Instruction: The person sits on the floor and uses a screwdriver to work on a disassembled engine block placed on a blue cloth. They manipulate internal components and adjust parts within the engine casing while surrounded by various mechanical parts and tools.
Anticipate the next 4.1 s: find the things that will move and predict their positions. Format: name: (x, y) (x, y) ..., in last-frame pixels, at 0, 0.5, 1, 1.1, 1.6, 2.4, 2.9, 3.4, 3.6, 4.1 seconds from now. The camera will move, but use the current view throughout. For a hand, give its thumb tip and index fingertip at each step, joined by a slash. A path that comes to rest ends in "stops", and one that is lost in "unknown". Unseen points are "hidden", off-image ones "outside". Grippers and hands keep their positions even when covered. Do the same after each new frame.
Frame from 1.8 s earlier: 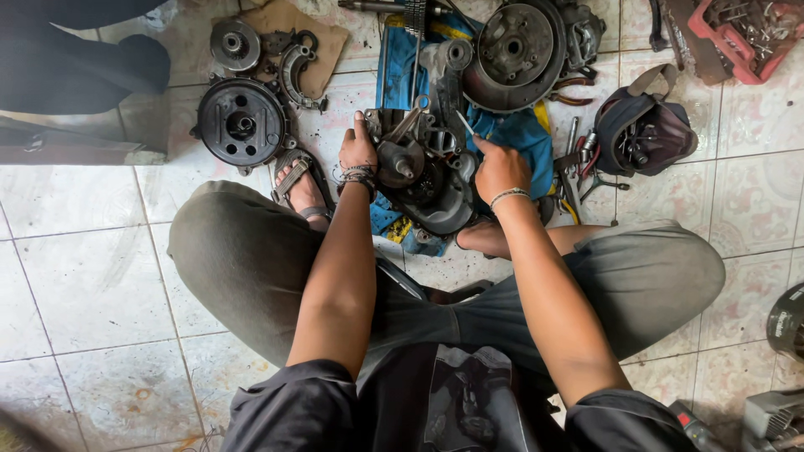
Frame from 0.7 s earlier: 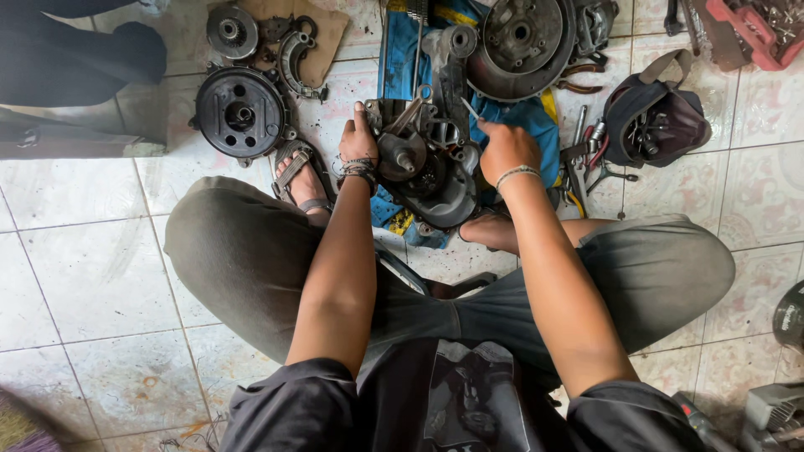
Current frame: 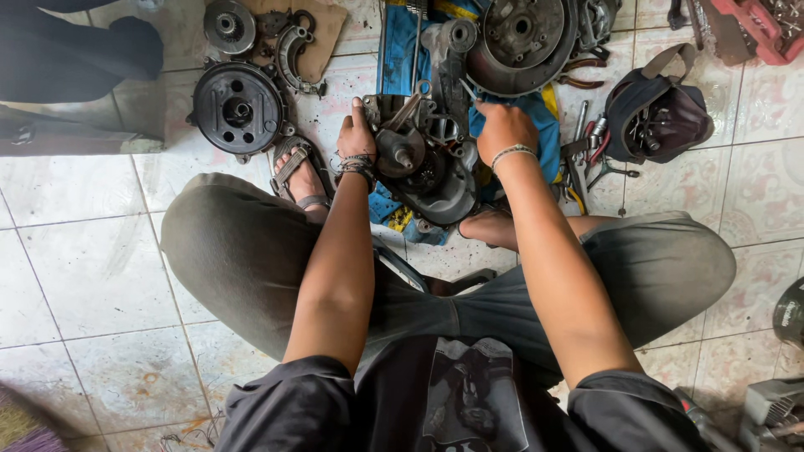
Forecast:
metal screwdriver: (474, 98) (473, 102) (473, 89) (472, 84) (473, 96) (471, 84) (471, 86) (464, 90) (464, 91) (469, 122)
right hand: (491, 125)/(479, 107) (491, 131)/(478, 114) (488, 120)/(477, 102) (488, 110)/(476, 95) (492, 117)/(477, 107) (486, 110)/(475, 96) (488, 108)/(478, 93) (483, 113)/(472, 96) (485, 116)/(475, 100) (492, 151)/(475, 134)

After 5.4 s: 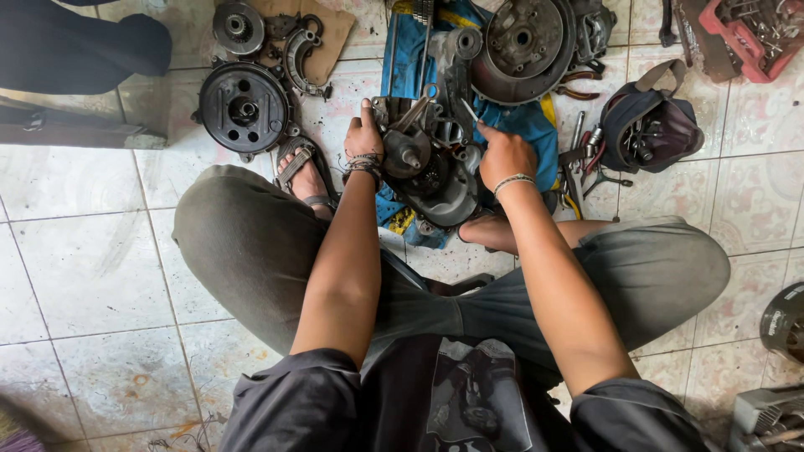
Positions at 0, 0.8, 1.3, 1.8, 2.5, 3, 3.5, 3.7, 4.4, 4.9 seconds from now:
metal screwdriver: (476, 118) (473, 103) (470, 90) (473, 101) (475, 95) (468, 86) (475, 95) (474, 89) (476, 124) (476, 123)
engine crankcase with crankshaft: (432, 144) (431, 143) (430, 143) (431, 144) (431, 143) (430, 145) (431, 142) (431, 143) (419, 145) (415, 147)
left hand: (368, 99)/(372, 125) (367, 99)/(371, 125) (366, 99)/(370, 126) (366, 99)/(371, 126) (368, 99)/(372, 126) (368, 99)/(372, 127) (368, 99)/(371, 127) (367, 98)/(371, 125) (352, 100)/(356, 120) (347, 100)/(352, 120)
right hand: (492, 146)/(478, 126) (490, 130)/(477, 112) (489, 113)/(475, 98) (493, 125)/(477, 112) (495, 117)/(480, 106) (481, 111)/(471, 94) (490, 119)/(478, 104) (492, 112)/(480, 97) (496, 144)/(479, 129) (496, 145)/(476, 129)

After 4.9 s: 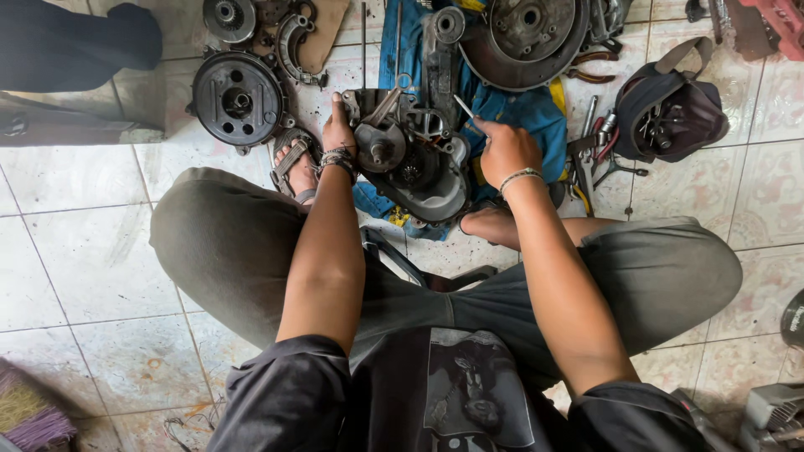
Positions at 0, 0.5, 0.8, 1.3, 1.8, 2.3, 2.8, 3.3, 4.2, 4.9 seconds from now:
metal screwdriver: (472, 116) (472, 116) (464, 86) (464, 85) (439, 84) (454, 77) (460, 66) (464, 58) (461, 63) (458, 70)
left hand: (339, 92)/(348, 111) (335, 94)/(347, 112) (335, 94)/(346, 111) (334, 100)/(351, 113) (334, 97)/(353, 116) (353, 111)/(342, 91) (338, 97)/(353, 110) (342, 91)/(351, 110) (343, 92)/(352, 112) (347, 92)/(357, 115)
right hand: (494, 139)/(473, 122) (490, 138)/(473, 122) (481, 111)/(466, 94) (484, 117)/(467, 89) (466, 116)/(442, 89) (477, 111)/(457, 82) (494, 92)/(465, 68) (492, 75)/(472, 64) (489, 76)/(471, 71) (481, 93)/(464, 81)

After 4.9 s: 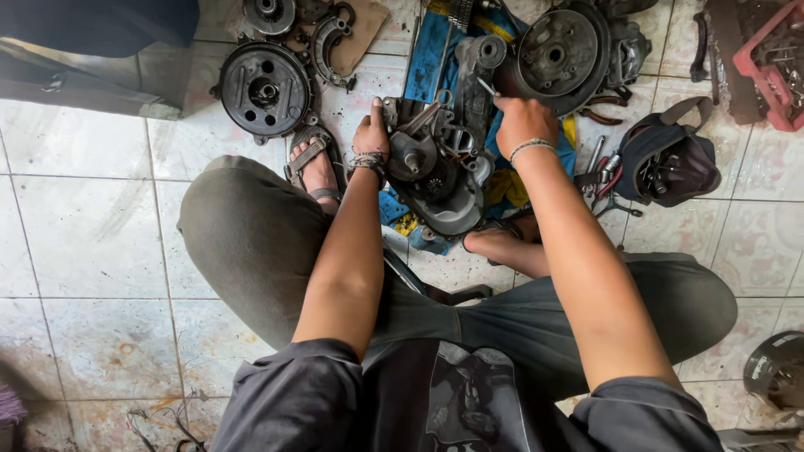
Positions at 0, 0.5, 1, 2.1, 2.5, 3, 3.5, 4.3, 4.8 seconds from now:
metal screwdriver: (492, 93) (483, 119) (480, 121) (484, 145) (483, 130) (481, 132) (485, 131) (486, 130) (486, 112)
right hand: (513, 117)/(496, 104) (491, 146)/(482, 127) (486, 143)/(479, 127) (498, 168)/(484, 151) (490, 151)/(477, 135) (487, 151)/(479, 130) (490, 149)/(484, 126) (490, 146)/(485, 124) (490, 129)/(485, 108)

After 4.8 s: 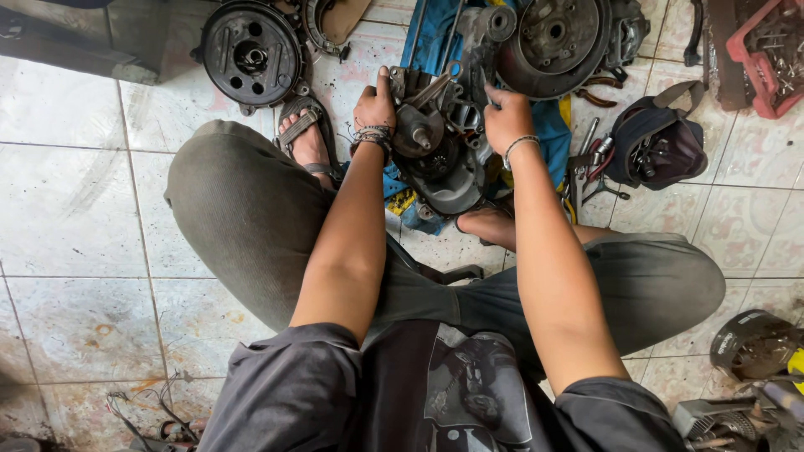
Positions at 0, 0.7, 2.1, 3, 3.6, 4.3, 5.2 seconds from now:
metal screwdriver: (486, 87) (486, 82) (498, 68) (493, 56) (493, 56) (495, 85) (482, 65)
right hand: (491, 105)/(486, 83) (490, 102)/(485, 78) (506, 97)/(496, 70) (507, 83)/(492, 58) (514, 88)/(492, 59) (495, 94)/(487, 71) (488, 88)/(478, 66)

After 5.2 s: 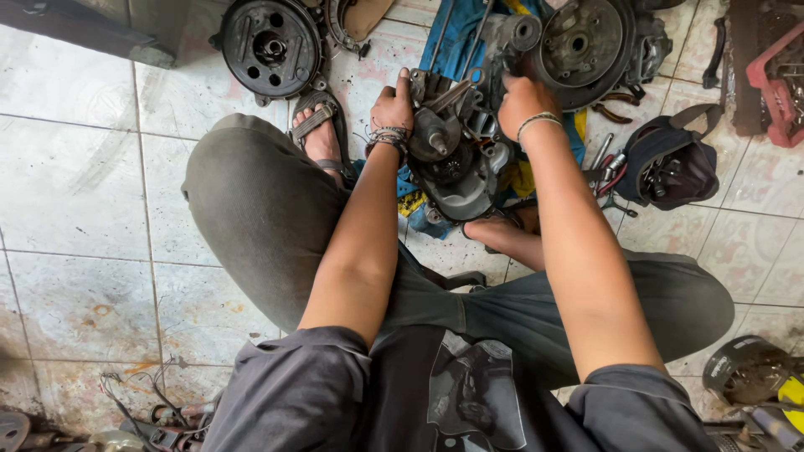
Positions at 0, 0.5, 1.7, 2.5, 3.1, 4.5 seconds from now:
metal screwdriver: (506, 73) (494, 92) (498, 91) (497, 113) (497, 103) (504, 82)
right hand: (511, 97)/(502, 74) (504, 117)/(494, 93) (505, 116)/(497, 94) (507, 139)/(497, 118) (505, 128)/(496, 105) (505, 106)/(502, 81)

